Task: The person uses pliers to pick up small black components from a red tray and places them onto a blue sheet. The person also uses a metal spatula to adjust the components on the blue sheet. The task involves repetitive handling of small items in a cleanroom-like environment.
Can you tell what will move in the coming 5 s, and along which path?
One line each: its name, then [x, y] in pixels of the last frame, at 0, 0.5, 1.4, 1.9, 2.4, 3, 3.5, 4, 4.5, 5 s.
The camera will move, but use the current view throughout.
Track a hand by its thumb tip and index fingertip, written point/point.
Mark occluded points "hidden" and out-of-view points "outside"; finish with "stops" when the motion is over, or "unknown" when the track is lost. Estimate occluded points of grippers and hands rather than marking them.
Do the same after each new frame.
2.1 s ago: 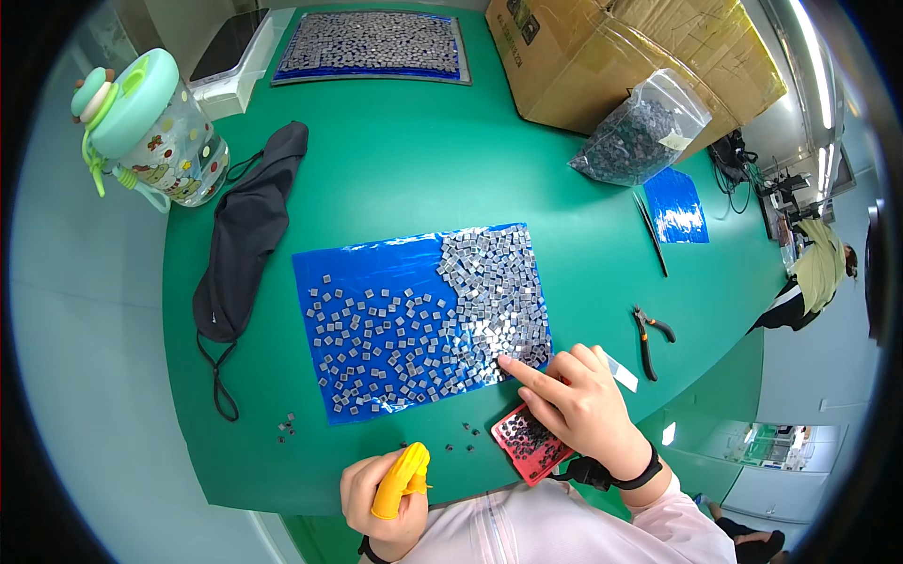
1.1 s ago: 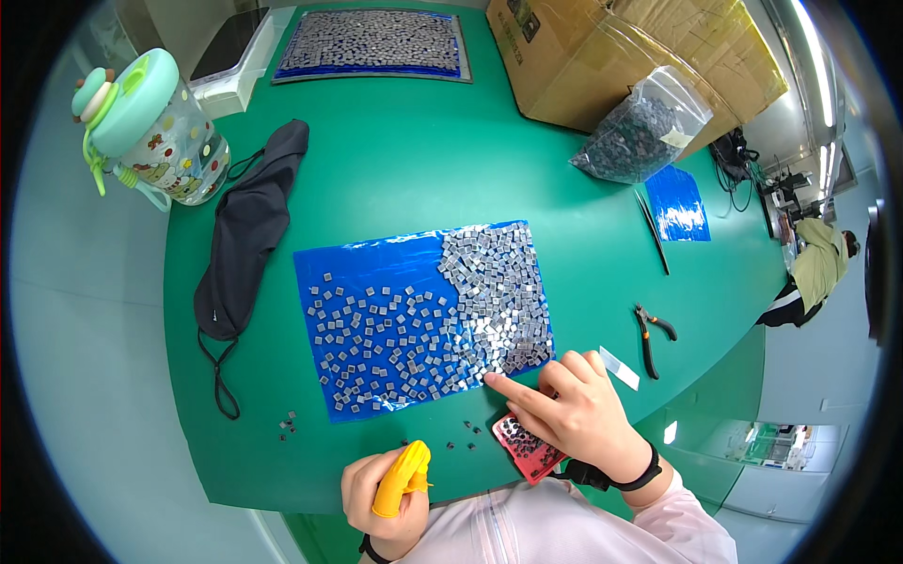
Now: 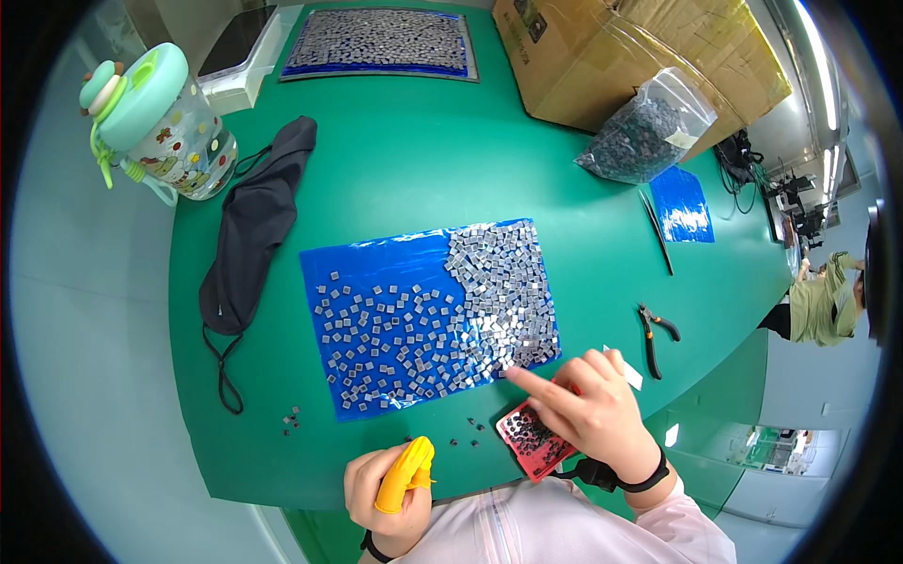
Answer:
small square component: [505, 372] [505, 461] [499, 452] hidden hidden hidden hidden hidden hidden hidden
left hand: [422, 453]/[407, 450] [478, 466]/[468, 455] [489, 469]/[483, 449] [436, 448]/[419, 439] stops
right hand: [537, 405]/[515, 373] [540, 468]/[513, 455] [537, 468]/[510, 444] [532, 399]/[511, 373] [528, 397]/[506, 376] [506, 389]/[509, 379] [509, 385]/[510, 376] [525, 392]/[494, 365] [520, 393]/[494, 369] [521, 391]/[495, 378]

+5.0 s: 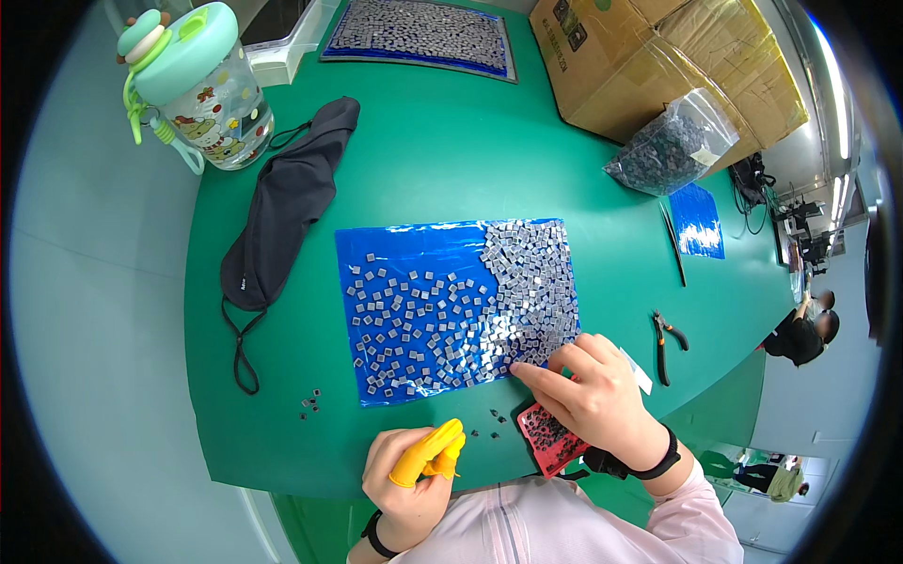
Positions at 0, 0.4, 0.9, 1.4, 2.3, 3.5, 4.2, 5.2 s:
left hand: [455, 440]/[441, 430] [454, 440]/[440, 431] [455, 440]/[440, 432] [455, 441]/[437, 431] [453, 440]/[440, 430] [454, 440]/[443, 428] [459, 450]/[455, 437] [435, 430]/[432, 415]
right hand: [541, 386]/[519, 371] [546, 381]/[520, 353] [548, 382]/[526, 354] [549, 377]/[523, 348] [536, 390]/[515, 360] unknown

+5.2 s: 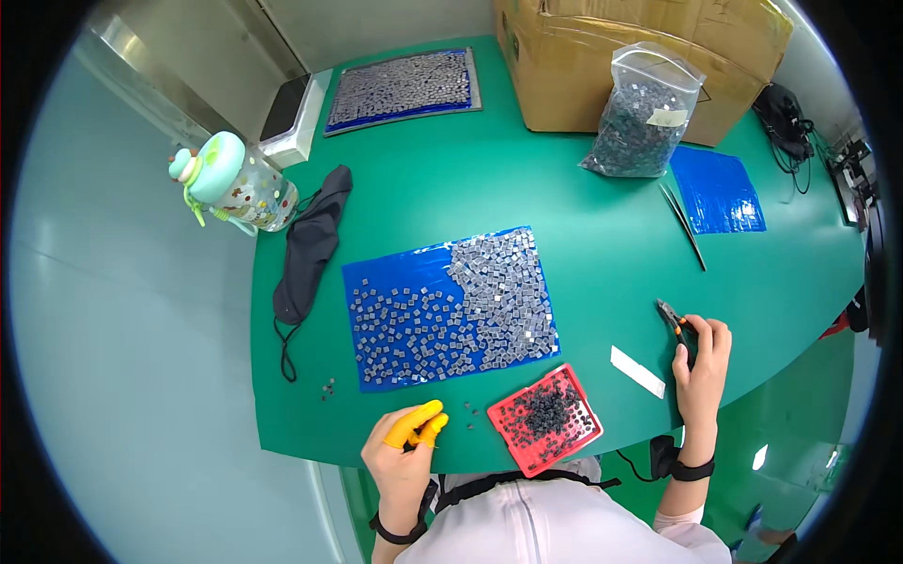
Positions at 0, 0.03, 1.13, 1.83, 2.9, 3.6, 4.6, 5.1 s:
black and orange pliers: [681, 333] [682, 332] [668, 348] [591, 404] [614, 398] hidden [567, 457] [570, 460]
left hand: [435, 421]/[428, 406] [440, 422]/[433, 406] [486, 449]/[481, 438] [443, 407]/[436, 395] [406, 395]/[398, 379] [466, 399]/[467, 382] [511, 459]/[484, 428] [506, 468]/[493, 439]
right hand: [684, 350]/[692, 319] [684, 350]/[692, 319] [649, 362]/[665, 342] [572, 400]/[586, 369] [585, 398]/[603, 376] [541, 456]/[559, 431] [556, 468]/[572, 430] [560, 475]/[574, 433]

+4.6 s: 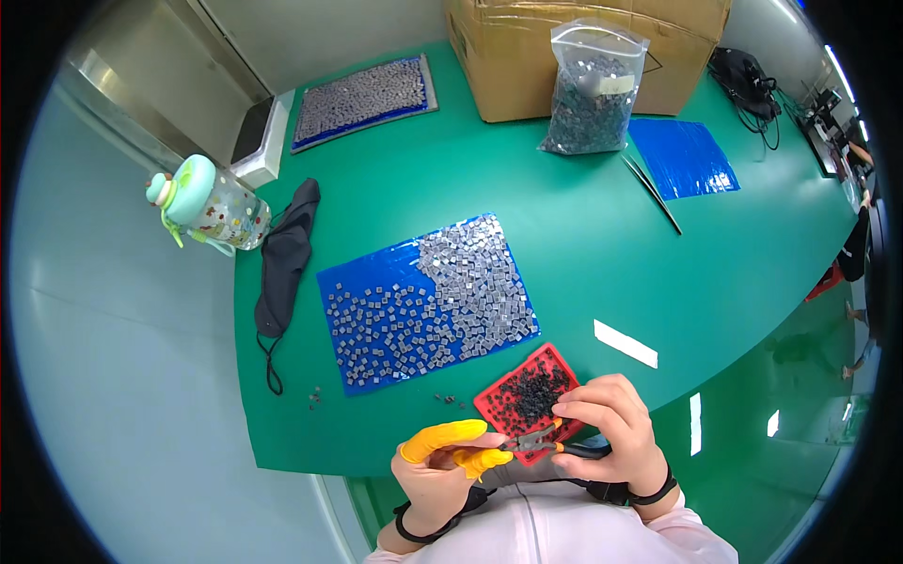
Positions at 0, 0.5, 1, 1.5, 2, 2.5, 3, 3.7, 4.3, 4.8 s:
black and orange pliers: [556, 437] [560, 442] [567, 447] [568, 453] [573, 454] [569, 451] [569, 451] [579, 457] [572, 470] [574, 463]
small square component: [502, 448] [507, 452] [515, 457] [514, 465] [519, 466] [517, 463] [516, 463] [529, 473] [523, 490] [518, 479]
left hand: [501, 447]/[468, 418] [496, 457]/[478, 427] [500, 457]/[491, 441] [498, 464]/[506, 449] [505, 462]/[514, 451] [497, 463]/[507, 446] [496, 463]/[508, 446] [507, 473]/[519, 456] [531, 491]/[512, 469] [526, 480]/[527, 477]
right hand: [551, 453]/[560, 410] [556, 460]/[562, 413] [561, 458]/[568, 419] [561, 463]/[570, 425] [567, 466]/[575, 432] [564, 466]/[569, 421] [564, 465]/[570, 420] [573, 467]/[583, 428] [567, 482]/[569, 446] [562, 475]/[576, 431]

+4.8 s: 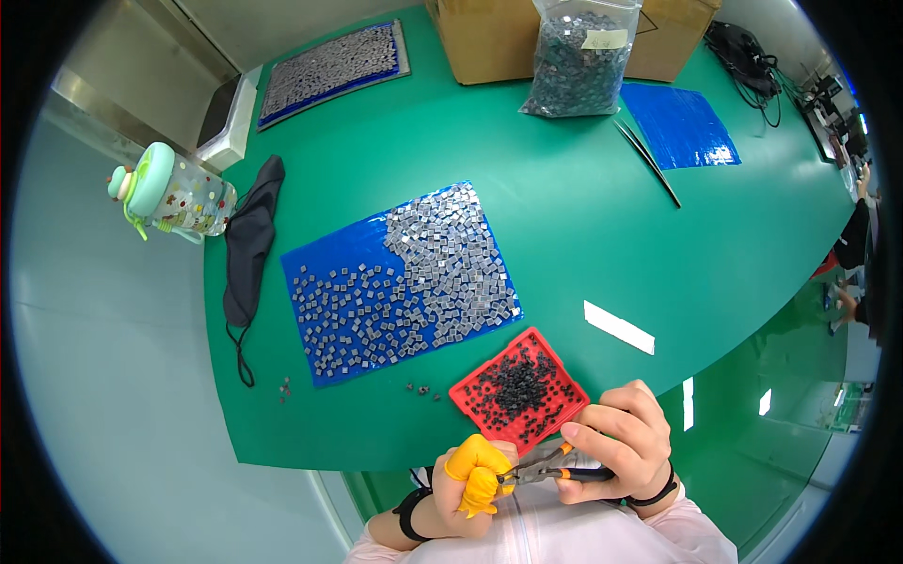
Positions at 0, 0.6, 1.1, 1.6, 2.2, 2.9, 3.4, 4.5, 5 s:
black and orange pliers: [562, 464] [576, 455] [569, 461] [577, 453] [574, 454] [572, 447] [580, 402] [675, 291] [675, 291]
small square component: [501, 481] [518, 474] [510, 483] [519, 475] [515, 474] [508, 464] [495, 462] [497, 437] [512, 460]
left hand: [509, 482]/[510, 478] [517, 471]/[511, 456] [504, 479]/[511, 470] [510, 469]/[512, 451] [520, 474]/[509, 443] [508, 470]/[502, 444] [487, 457]/[493, 441] [492, 438]/[490, 421] [509, 470]/[505, 446]
right hand: [549, 476]/[564, 430] [562, 468]/[576, 420] [557, 473]/[568, 428] [561, 469]/[577, 418] [560, 467]/[577, 419] [563, 461]/[579, 414] [582, 419]/[590, 375] [636, 348]/[652, 308] [643, 347]/[640, 329]

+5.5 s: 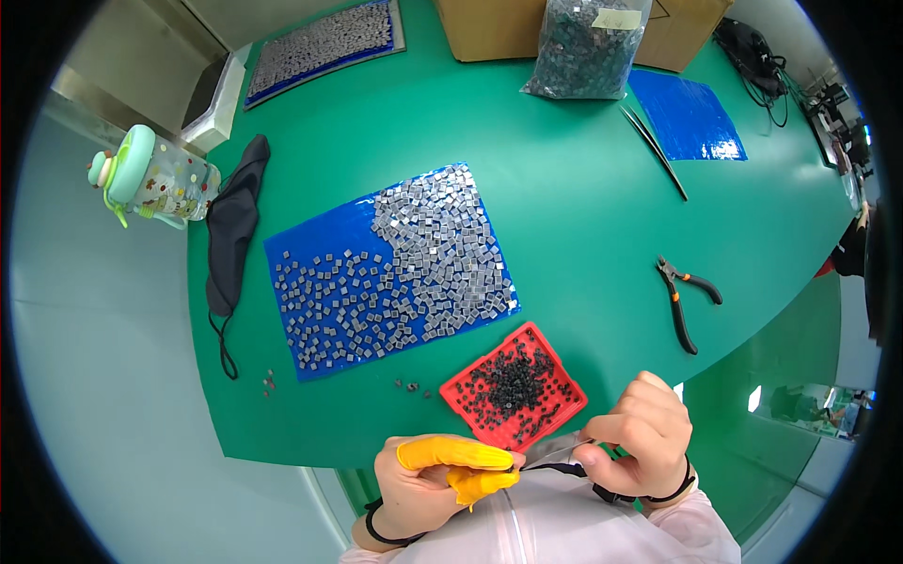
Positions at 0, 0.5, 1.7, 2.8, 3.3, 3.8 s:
small square component: [512, 468] [515, 463] hidden [487, 466] [493, 466] [497, 468]
left hand: [508, 482]/[503, 455] [512, 472]/[504, 446] [499, 454]/[500, 441] [492, 441]/[485, 450] [498, 451]/[490, 445] [503, 459]/[488, 450]
right hand: [565, 450]/[586, 435] [565, 443]/[584, 430] [558, 442]/[565, 438] [560, 464]/[551, 449] [558, 467]/[544, 457] [559, 466]/[543, 456]

